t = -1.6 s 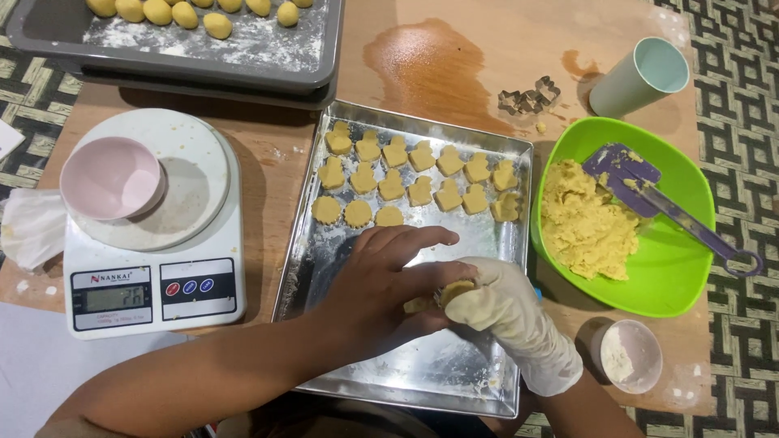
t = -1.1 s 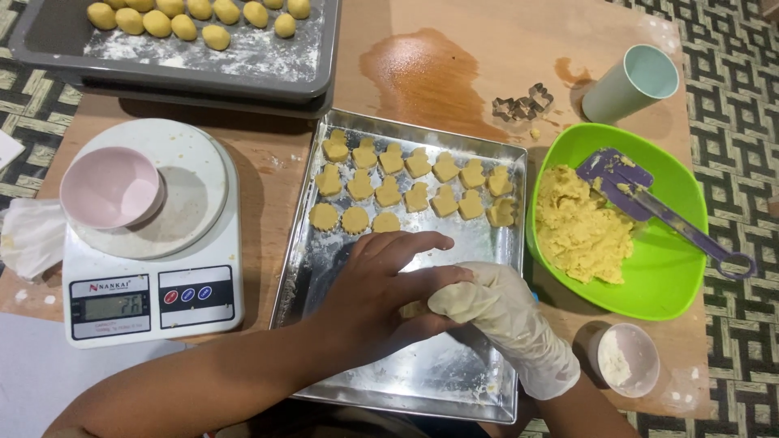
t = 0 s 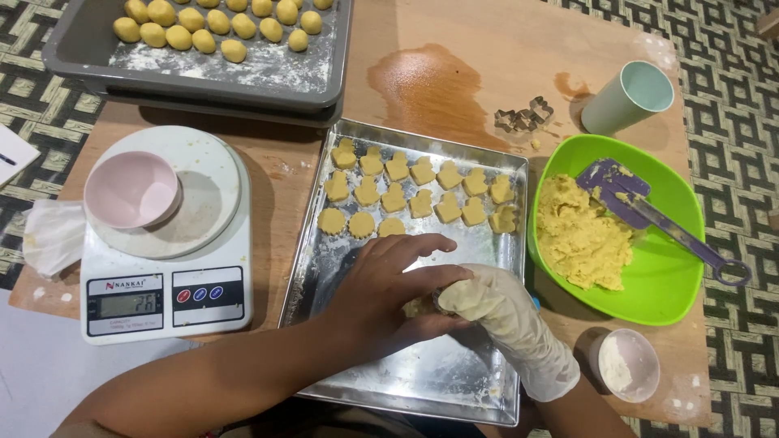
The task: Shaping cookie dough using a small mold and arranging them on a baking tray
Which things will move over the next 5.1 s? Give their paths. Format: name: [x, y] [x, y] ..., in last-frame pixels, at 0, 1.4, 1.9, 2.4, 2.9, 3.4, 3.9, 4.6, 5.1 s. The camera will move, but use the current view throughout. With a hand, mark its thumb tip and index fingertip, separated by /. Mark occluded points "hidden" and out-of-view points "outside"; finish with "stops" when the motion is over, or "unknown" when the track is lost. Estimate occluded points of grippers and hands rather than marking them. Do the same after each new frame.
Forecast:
small round fluted metal mold filled with dough: [444, 298] [448, 294] [450, 296] [450, 298] [455, 292] [460, 265] [450, 271] [437, 247] [432, 244]
left hand: [458, 330]/[466, 281] [447, 327]/[466, 274] [448, 327]/[467, 278] [453, 325]/[470, 278] [453, 313]/[474, 268] [424, 281]/[447, 253] [434, 271]/[446, 255] [419, 241]/[434, 232] [414, 239]/[430, 227]
right hand: [457, 298]/[446, 289] [461, 292]/[448, 288] [457, 299]/[446, 287] [470, 287]/[450, 294] [509, 264]/[464, 261] [449, 283]/[460, 248] [436, 280]/[452, 243] [476, 278]/[484, 222] [473, 268]/[480, 228]

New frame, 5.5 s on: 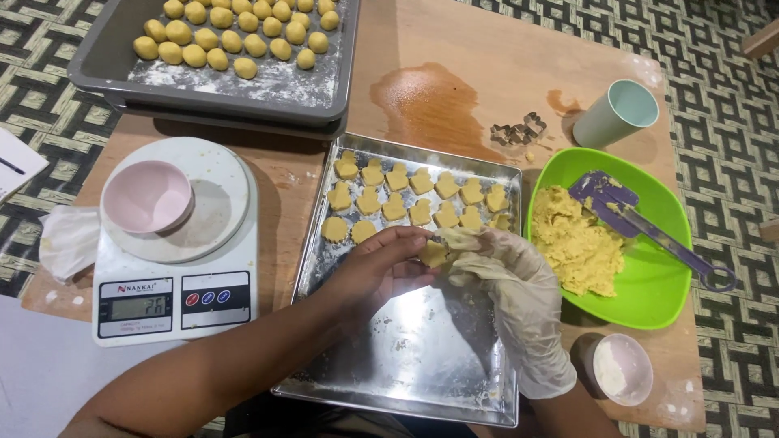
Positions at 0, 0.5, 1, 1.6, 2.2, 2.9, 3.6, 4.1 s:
small round fluted metal mold filled with dough: [433, 253] [432, 256] [445, 271] [442, 276] [436, 264] [432, 255] [429, 260] [439, 259]
left hand: [416, 245]/[428, 238] [420, 242]/[428, 237] [432, 255]/[448, 251] [432, 261]/[448, 273] [422, 251]/[441, 260] [419, 246]/[443, 252] [422, 250]/[443, 265] [425, 261]/[444, 243]
right hand: [482, 265]/[486, 232] [480, 271]/[488, 230] [455, 276]/[467, 230] [448, 260]/[439, 249] [448, 246]/[453, 209] [429, 277]/[436, 225] [432, 276]/[426, 235] [456, 284]/[473, 237]

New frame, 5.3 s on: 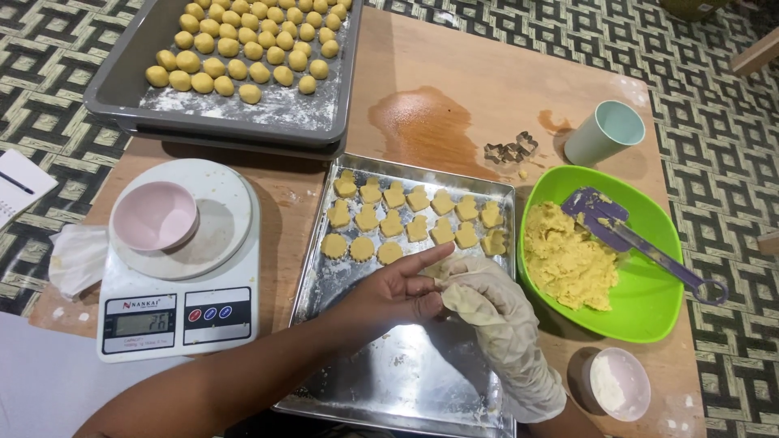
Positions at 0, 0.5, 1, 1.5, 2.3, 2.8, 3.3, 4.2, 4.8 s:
small round fluted metal mold filled with dough: [441, 285] [441, 288] [441, 289] [442, 288] [443, 300] [442, 301] [444, 301] [446, 286] [448, 290]
right hand: [459, 299]/[444, 292] [461, 299]/[445, 292] [462, 299]/[444, 291] [466, 296]/[446, 291] [463, 294]/[447, 285] [465, 295]/[448, 287] [466, 294]/[449, 287] [486, 278]/[461, 258] [438, 312]/[436, 284]

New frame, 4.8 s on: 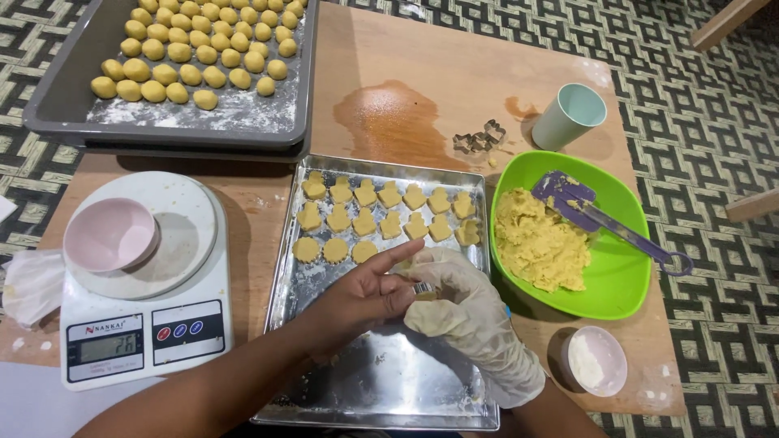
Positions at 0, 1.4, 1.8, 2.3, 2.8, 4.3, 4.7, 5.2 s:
right hand: [413, 314]/[411, 284] [398, 338]/[401, 270] [405, 320]/[405, 275] [400, 332]/[404, 287] [401, 324]/[405, 288] [405, 324]/[407, 289] [404, 312]/[414, 262] [404, 325]/[409, 277]

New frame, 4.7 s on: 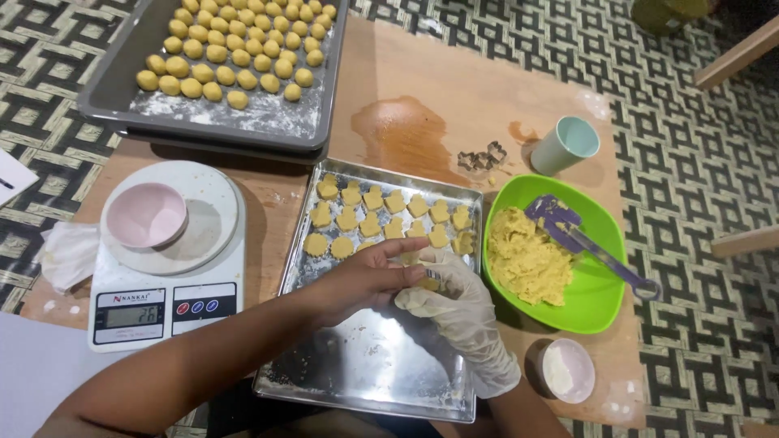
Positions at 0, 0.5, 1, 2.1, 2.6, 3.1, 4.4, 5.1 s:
small round fluted metal mold filled with dough: [430, 280] [426, 289] [417, 259] [412, 245] stops
left hand: [418, 268]/[422, 245] [422, 274]/[435, 245] [408, 245]/[422, 225] [403, 233]/[417, 213] stops
right hand: [410, 295]/[421, 252] [410, 306]/[416, 264] [425, 266]/[420, 238] [446, 255]/[495, 188] [450, 259]/[504, 193] [447, 264]/[495, 200] [429, 279]/[469, 209] [439, 267]/[471, 201]

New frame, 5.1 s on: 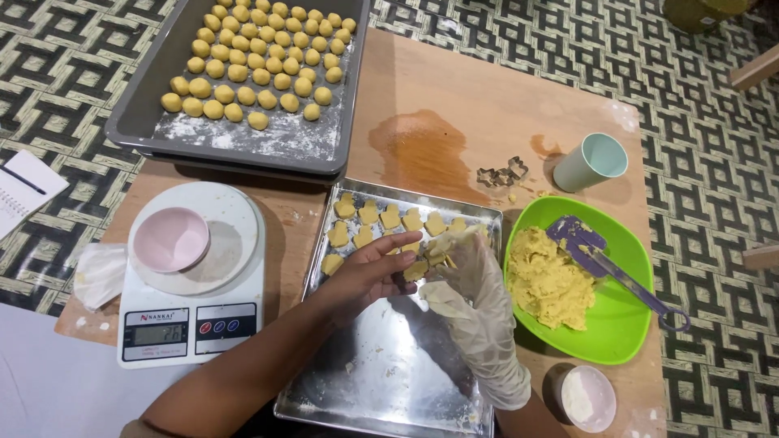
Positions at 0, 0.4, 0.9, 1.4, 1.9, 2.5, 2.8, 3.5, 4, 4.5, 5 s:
small round fluted metal mold filled with dough: [415, 269] [416, 269] [427, 279] [429, 288] [427, 287] [428, 292] [434, 286] [431, 287] [428, 276] stops
left hand: [408, 260]/[422, 239] [408, 260]/[421, 238] [416, 267]/[429, 238] [417, 272]/[432, 243] [420, 268]/[427, 237] [421, 270]/[426, 240] [421, 272]/[426, 243] [421, 279]/[431, 245] [417, 283]/[427, 232] [414, 270]/[433, 256] [416, 270]/[430, 243]
right hand: [438, 296]/[472, 234] [433, 295]/[471, 232] [426, 298]/[430, 257] [427, 301]/[422, 277] [440, 300]/[432, 280] [432, 292]/[424, 272] [415, 299]/[418, 278] [431, 294]/[428, 262] [441, 283]/[435, 261] [434, 282]/[425, 255] [434, 285]/[432, 264]

